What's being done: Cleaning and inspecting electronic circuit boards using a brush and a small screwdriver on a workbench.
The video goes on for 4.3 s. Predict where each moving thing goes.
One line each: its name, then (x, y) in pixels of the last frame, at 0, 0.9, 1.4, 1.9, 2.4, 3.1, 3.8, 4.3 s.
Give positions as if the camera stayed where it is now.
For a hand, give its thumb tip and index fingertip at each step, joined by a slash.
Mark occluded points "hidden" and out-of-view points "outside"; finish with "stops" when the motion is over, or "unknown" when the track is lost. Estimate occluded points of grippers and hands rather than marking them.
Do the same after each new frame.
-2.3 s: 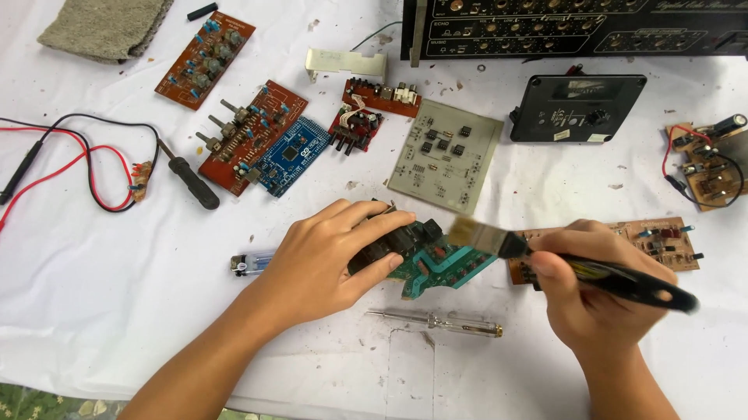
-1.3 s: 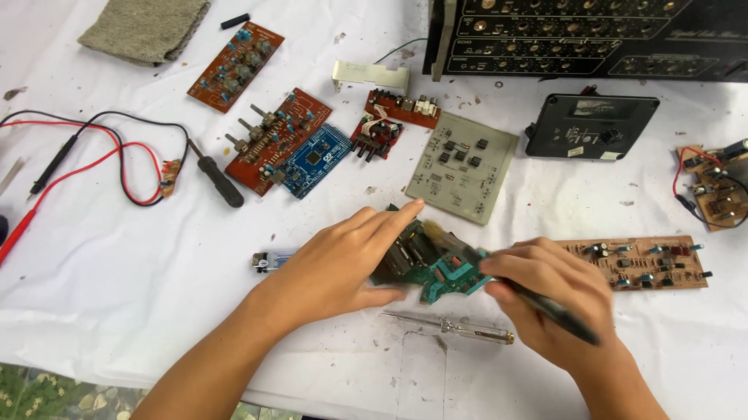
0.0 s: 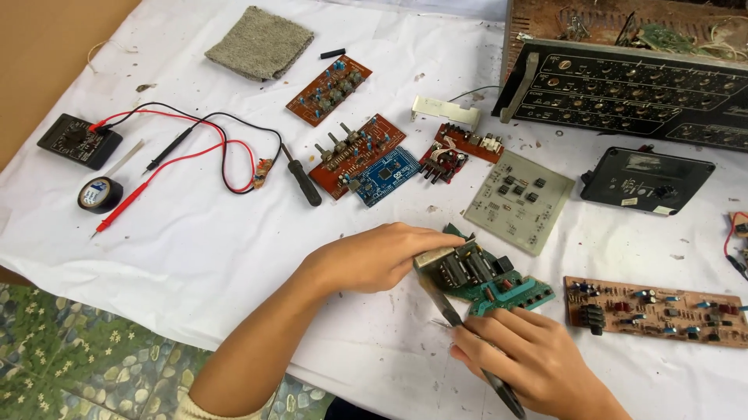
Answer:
black-handled paint brush: (467, 342) (547, 315) (558, 295) (549, 292) (545, 316) (577, 298) (607, 293) (639, 280)
left hand: (403, 254)/(461, 242) (408, 247)/(464, 241) (467, 266)/(465, 247) (465, 266)/(465, 258) (463, 272)/(467, 257) (463, 277)/(466, 257) (463, 277)/(464, 253) (463, 279)/(464, 250)
right hand: (452, 347)/(452, 330) (545, 331)/(530, 312) (560, 291)/(552, 289) (537, 288)/(528, 283) (536, 319)/(524, 311) (564, 294)/(550, 286) (582, 281)/(568, 278) (611, 263)/(598, 266)

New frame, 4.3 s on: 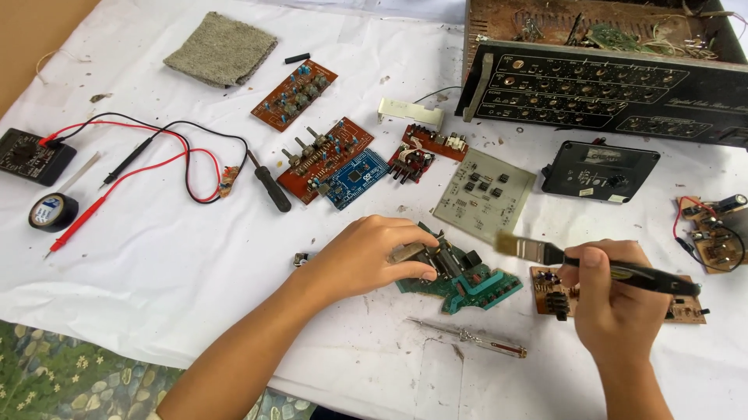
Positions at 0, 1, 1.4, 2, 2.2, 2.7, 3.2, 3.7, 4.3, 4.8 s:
black-handled paint brush: (596, 265) (634, 252) (660, 240) (625, 243) stops
clear tester screwdriver: (469, 335) (469, 335) (469, 335) (492, 304) (504, 289) (533, 257) (481, 228) (461, 229) (457, 231) (475, 258)
left hand: (435, 275)/(436, 247) (435, 274)/(435, 249) (465, 351)/(461, 317) (478, 309)/(470, 297) (469, 293)/(473, 278) (430, 299)/(437, 216) (434, 291)/(429, 247) (434, 289)/(423, 251) (423, 291)/(410, 256) outside
right hand: (572, 251)/(562, 254) (611, 232)/(615, 239) (675, 219)/(716, 218) (653, 224)/(743, 190) (616, 327)/(572, 263) (562, 261)/(563, 254) (461, 248)/(474, 216) (440, 237)/(474, 246) (449, 231)/(463, 222) (461, 255)/(473, 245)

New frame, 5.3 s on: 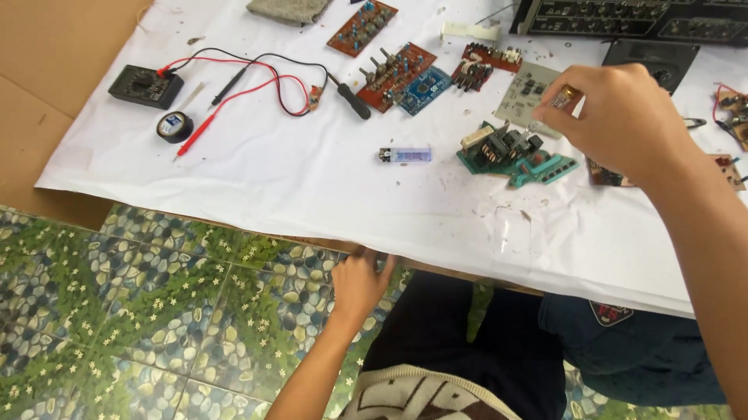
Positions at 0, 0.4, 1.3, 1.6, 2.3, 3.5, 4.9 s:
clear tester screwdriver: (549, 111) (549, 112) (553, 109) (551, 107) (579, 77) (562, 94) (568, 95)
green irregular circuit board: (514, 155) (514, 155) (514, 155) (514, 155) (514, 155) (517, 139) (521, 139)
left hand: (393, 255)/(375, 261) (396, 251)/(370, 273) (397, 262)/(388, 223) (398, 261)/(387, 229) (392, 307)/(406, 278) (511, 146)/(503, 110) (506, 151)/(502, 111)
right hand: (539, 112)/(548, 110) (536, 111)/(542, 111) (537, 113)/(543, 105) (535, 113)/(540, 102) (585, 71)/(587, 58) (556, 95)/(571, 77) (578, 91)/(585, 76)

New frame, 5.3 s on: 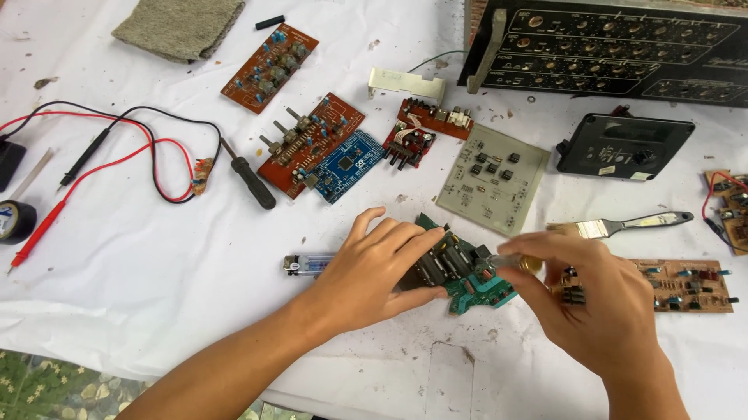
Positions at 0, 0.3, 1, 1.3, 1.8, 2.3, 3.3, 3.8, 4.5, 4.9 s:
clear tester screwdriver: (508, 261) (504, 253) (497, 248) (490, 249) (488, 259) (497, 249) (490, 261) (494, 251) (535, 274) (528, 273)
left hand: (444, 292)/(440, 235) (443, 293)/(439, 234) (435, 296)/(436, 234) stops
right hand: (502, 268)/(523, 248) (506, 254)/(514, 241) (508, 256)/(524, 245) (491, 258)/(517, 256) (486, 266)/(523, 262) (501, 251)/(522, 250) (480, 264)/(515, 260) (493, 258)/(511, 253) (527, 280)/(543, 270) (524, 281)/(535, 273)

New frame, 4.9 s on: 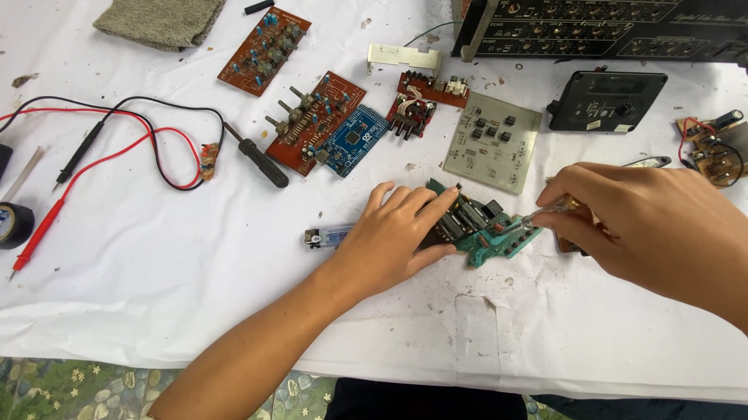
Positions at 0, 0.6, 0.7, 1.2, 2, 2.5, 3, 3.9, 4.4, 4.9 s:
clear tester screwdriver: (545, 212) (544, 209) (544, 208) (547, 208) (544, 207) (551, 200) (551, 201) (554, 200) (552, 203) (546, 208)
left hand: (452, 250)/(453, 193) (451, 250)/(453, 192) (452, 250)/(453, 192) (452, 250)/(454, 192) (459, 254)/(455, 189) (330, 310)/(309, 159) (210, 66)/(208, 23) (127, 171)/(129, 145) unknown
right hand: (542, 218)/(550, 212) (543, 214)/(553, 207) (544, 214)/(553, 209) (548, 212)/(555, 208) (551, 212)/(555, 214) (551, 206)/(555, 207) (548, 208)/(555, 212) (557, 212)/(558, 199) (561, 211)/(557, 202) (549, 217)/(562, 202)

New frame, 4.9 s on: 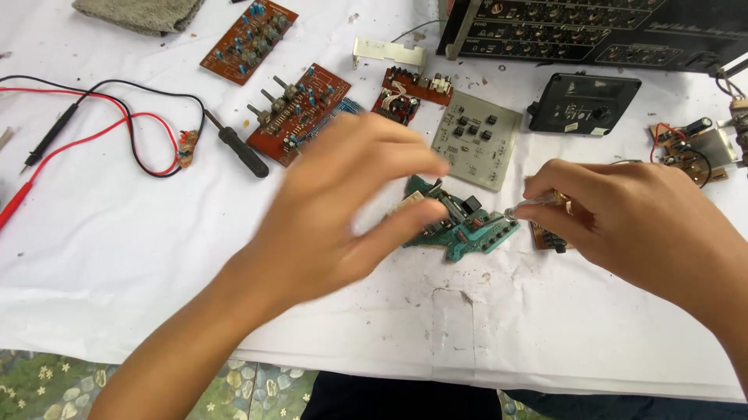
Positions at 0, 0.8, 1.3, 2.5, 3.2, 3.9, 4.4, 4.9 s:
clear tester screwdriver: (524, 207) (527, 193) (517, 207) (519, 208) (530, 205) (527, 210) (528, 210) (557, 206)
left hand: (432, 219)/(432, 178) (434, 239)/(436, 194) stops
right hand: (526, 215)/(540, 201) (536, 196)/(546, 186) (524, 208)/(533, 202) (535, 206)/(542, 199) (544, 208)/(553, 199) (544, 201)/(549, 199) (539, 207)/(555, 195) (551, 199)/(579, 194)

